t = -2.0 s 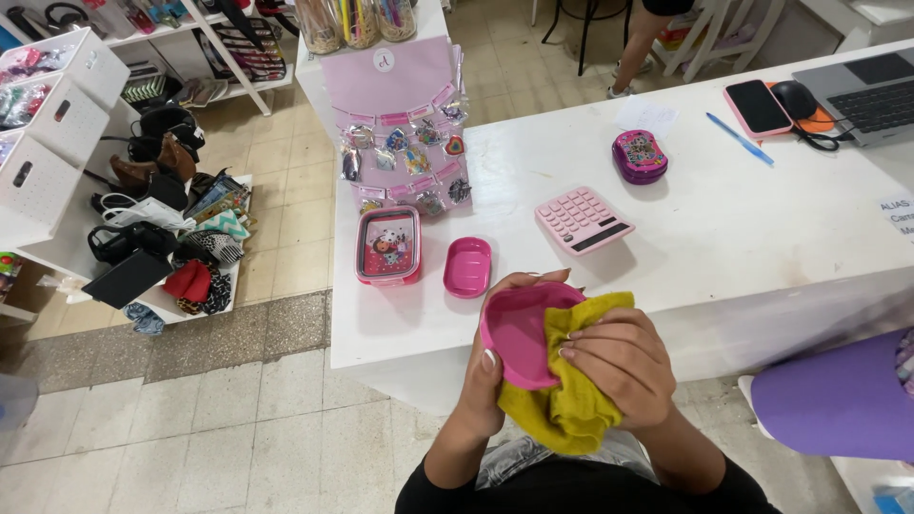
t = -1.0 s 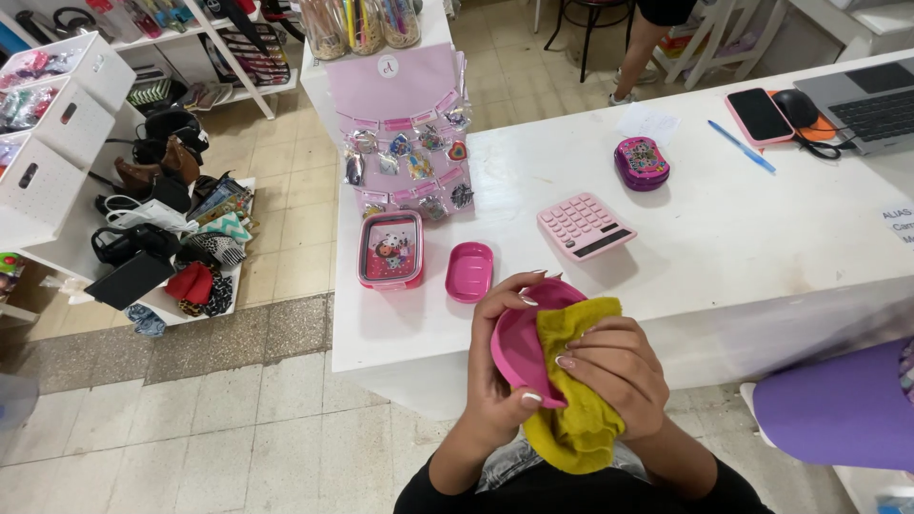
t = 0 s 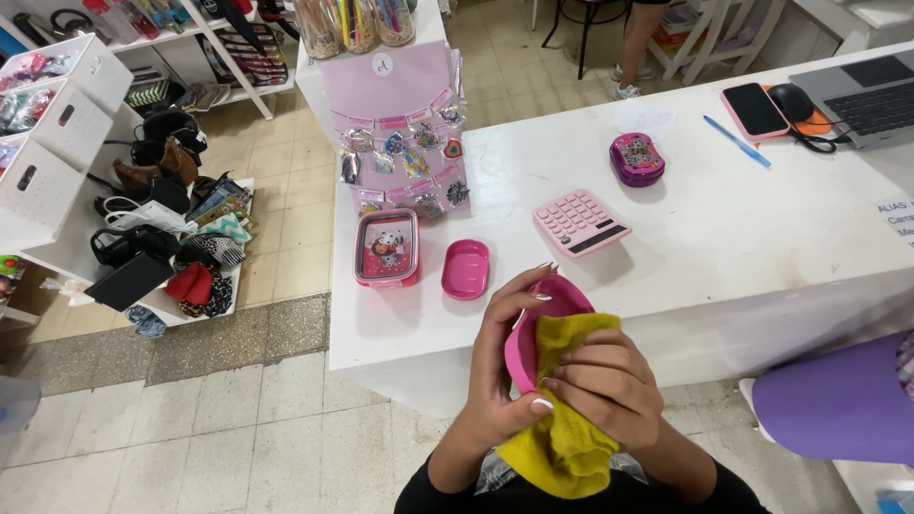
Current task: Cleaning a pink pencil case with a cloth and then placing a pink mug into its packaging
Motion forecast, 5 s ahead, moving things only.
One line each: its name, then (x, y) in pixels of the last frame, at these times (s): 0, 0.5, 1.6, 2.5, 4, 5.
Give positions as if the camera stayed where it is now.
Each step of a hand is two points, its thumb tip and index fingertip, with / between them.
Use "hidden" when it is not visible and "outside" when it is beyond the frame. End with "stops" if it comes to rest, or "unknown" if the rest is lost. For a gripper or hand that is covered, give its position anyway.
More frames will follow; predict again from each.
pink pencil case lid with princess print: (540, 334) (537, 343) (516, 335) (556, 359) (543, 341) (540, 336)
yellow cleaning cloth: (566, 411) (555, 414) (565, 390) (592, 393) (587, 379) (576, 375)
left hand: (543, 401)/(542, 300) (518, 393)/(542, 287) (566, 418)/(509, 309) (577, 436)/(551, 318) (523, 385)/(506, 287) (542, 422)/(535, 318)
right hand: (549, 393)/(548, 378) (546, 398)/(540, 388) (560, 398)/(549, 372) (596, 401)/(587, 384) (590, 379)/(590, 379) (566, 407)/(557, 389)

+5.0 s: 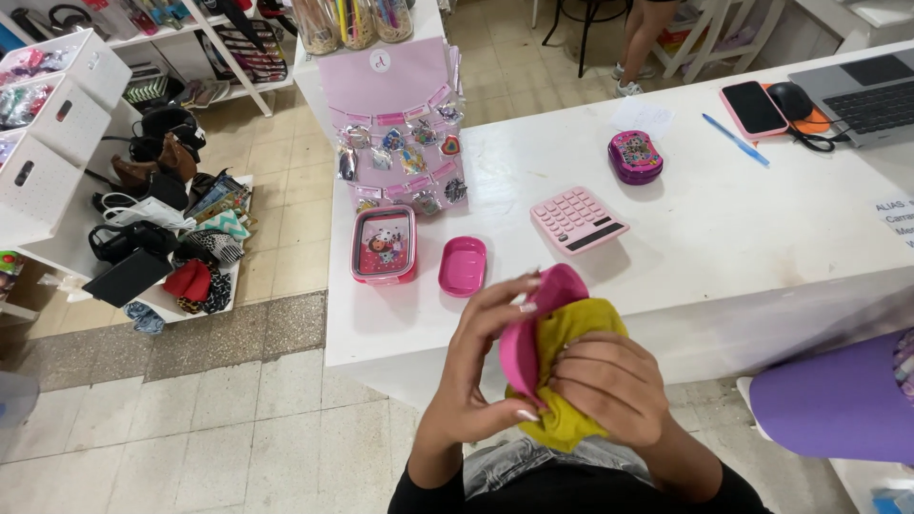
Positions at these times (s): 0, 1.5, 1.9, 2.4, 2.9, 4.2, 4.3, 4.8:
pink pencil case lid with princess print: (534, 328) outside outside outside hidden hidden hidden hidden
yellow cleaning cloth: (571, 368) outside outside outside hidden hidden hidden hidden
left hand: (536, 414)/(530, 311) outside outside unknown
right hand: (561, 401)/(552, 383) outside outside outside unknown

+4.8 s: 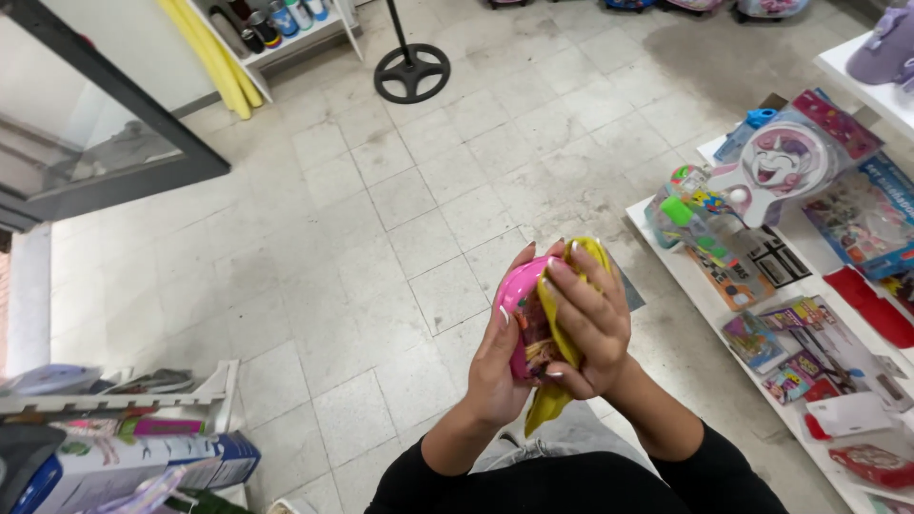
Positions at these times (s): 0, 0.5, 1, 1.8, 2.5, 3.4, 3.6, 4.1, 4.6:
pink pencil case lid with princess print: (531, 318) (607, 114) (661, 2) outside outside (452, 62) (438, 67) (440, 41) outside
yellow cleaning cloth: (564, 328) (629, 142) (692, 33) (685, 3) (645, 35) (455, 132) (433, 126) (443, 99) (531, 45)
left hand: (511, 310)/(535, 250) (594, 109)/(613, 67) outside outside (636, 11)/outside (431, 75)/(448, 39) (388, 72)/(425, 42) (381, 56)/(438, 16) (552, 15)/outside
right hand: (555, 373)/(545, 290) (614, 180)/(613, 121) (638, 74)/(653, 24) (696, 11)/outside (636, 63)/outside (446, 146)/(460, 131) (426, 135)/(440, 126) (448, 121)/(447, 129) (518, 88)/(514, 42)

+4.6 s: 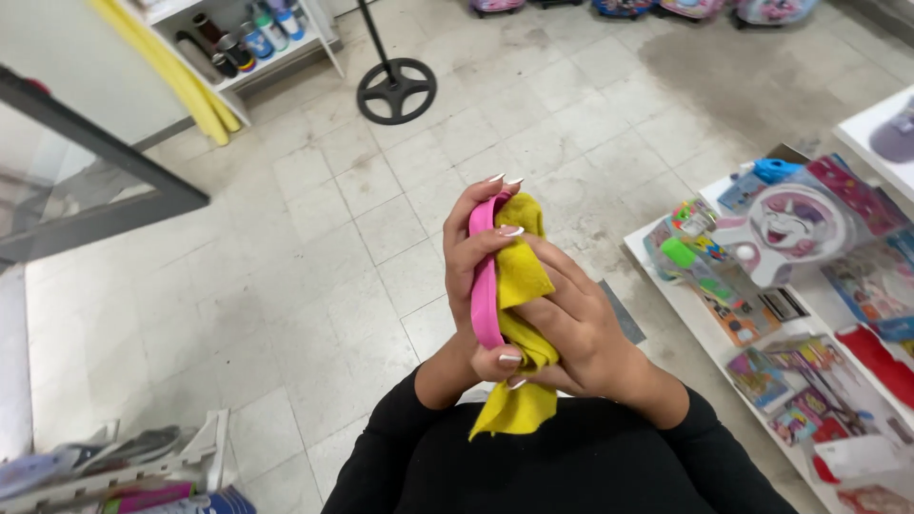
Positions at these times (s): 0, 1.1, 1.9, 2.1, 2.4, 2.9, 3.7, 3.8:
pink pencil case lid with princess print: (488, 271) (761, 274) outside outside (910, 267) (637, 402) outside outside
yellow cleaning cloth: (521, 307) (755, 314) outside outside (834, 316) (637, 366) outside outside
left hand: (549, 312)/(516, 235) (725, 270)/(831, 248) outside outside outside/(913, 196) (738, 471)/(593, 293) outside outside
right hand: (507, 380)/(499, 294) (717, 342)/(714, 332) outside outside (814, 385)/(822, 359) (692, 430)/(642, 384) outside outside

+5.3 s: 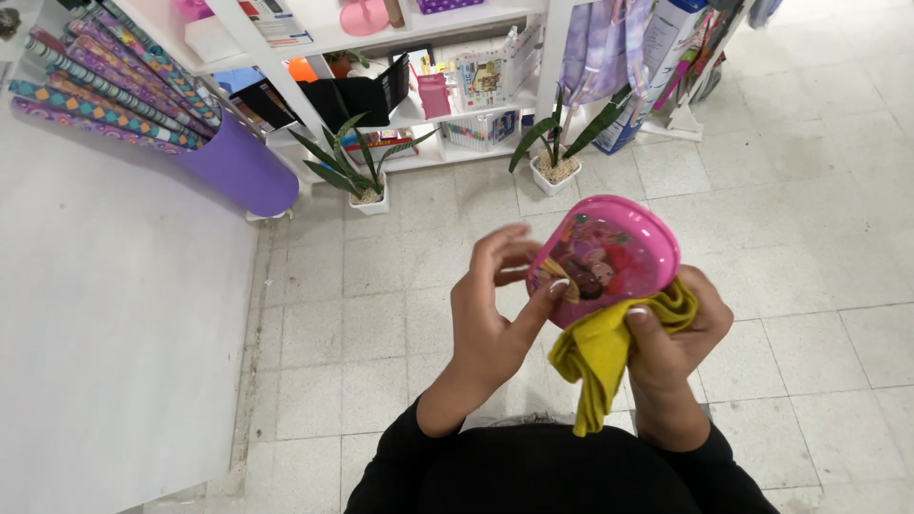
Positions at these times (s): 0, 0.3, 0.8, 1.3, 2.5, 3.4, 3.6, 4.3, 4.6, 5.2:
pink pencil case lid with princess print: (603, 260) (551, 293) (415, 289) (237, 335) outside outside outside outside outside outside
yellow cleaning cloth: (607, 343) (532, 387) (350, 405) outside outside outside outside outside outside outside
left hand: (564, 286)/(525, 228) (542, 358)/(540, 222) (384, 325)/(404, 228) (192, 373)/(243, 275) outside outside outside outside outside outside
right hand: (627, 304)/(645, 280) (547, 373)/(550, 368) (461, 395)/(431, 364) (289, 435)/(282, 383) outside/(7, 204) outside outside outside outside outside

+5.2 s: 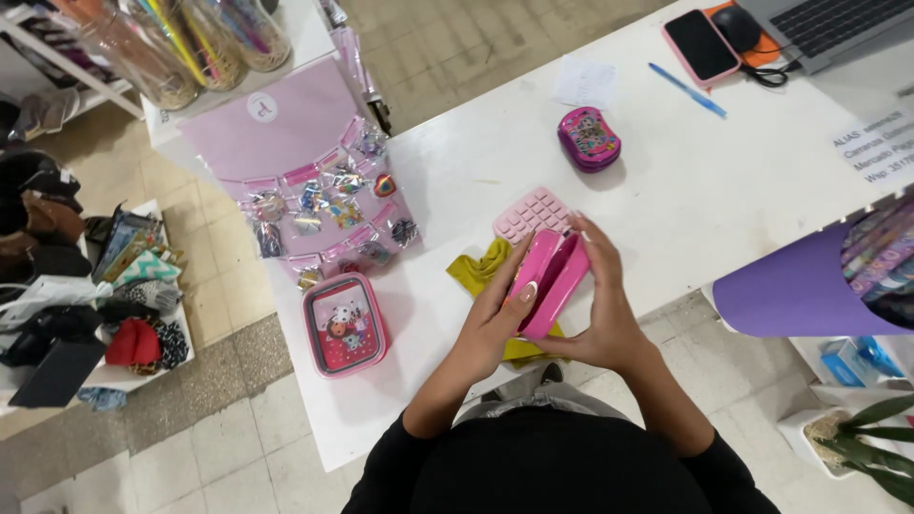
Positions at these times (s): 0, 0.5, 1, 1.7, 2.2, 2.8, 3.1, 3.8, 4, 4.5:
pink pencil case lid with princess print: (533, 277) (575, 272) (522, 241) (558, 263) (619, 276) (577, 239) (597, 246) (568, 242) (571, 239) (575, 240)
plain pink pencil case base: (558, 288) (590, 293) (549, 250) (561, 295) (622, 311) (581, 285) (608, 288) (604, 245) stops
left hand: (533, 283)/(530, 230) (593, 287)/(603, 207) (552, 291)/(534, 176) (559, 314)/(544, 222) (601, 324)/(578, 253) (552, 301)/(528, 235) (557, 290)/(582, 244) (572, 292)/(564, 194) (559, 280)/(559, 185) (561, 275)/(566, 189)
right hand: (523, 342)/(584, 227) (549, 347)/(639, 241) (529, 292)/(566, 217) (551, 303)/(579, 251) (732, 312)/(658, 253) (597, 288)/(645, 213) (618, 285)/(669, 219) (586, 270)/(611, 164) (598, 266)/(637, 168) (593, 262)/(619, 189)

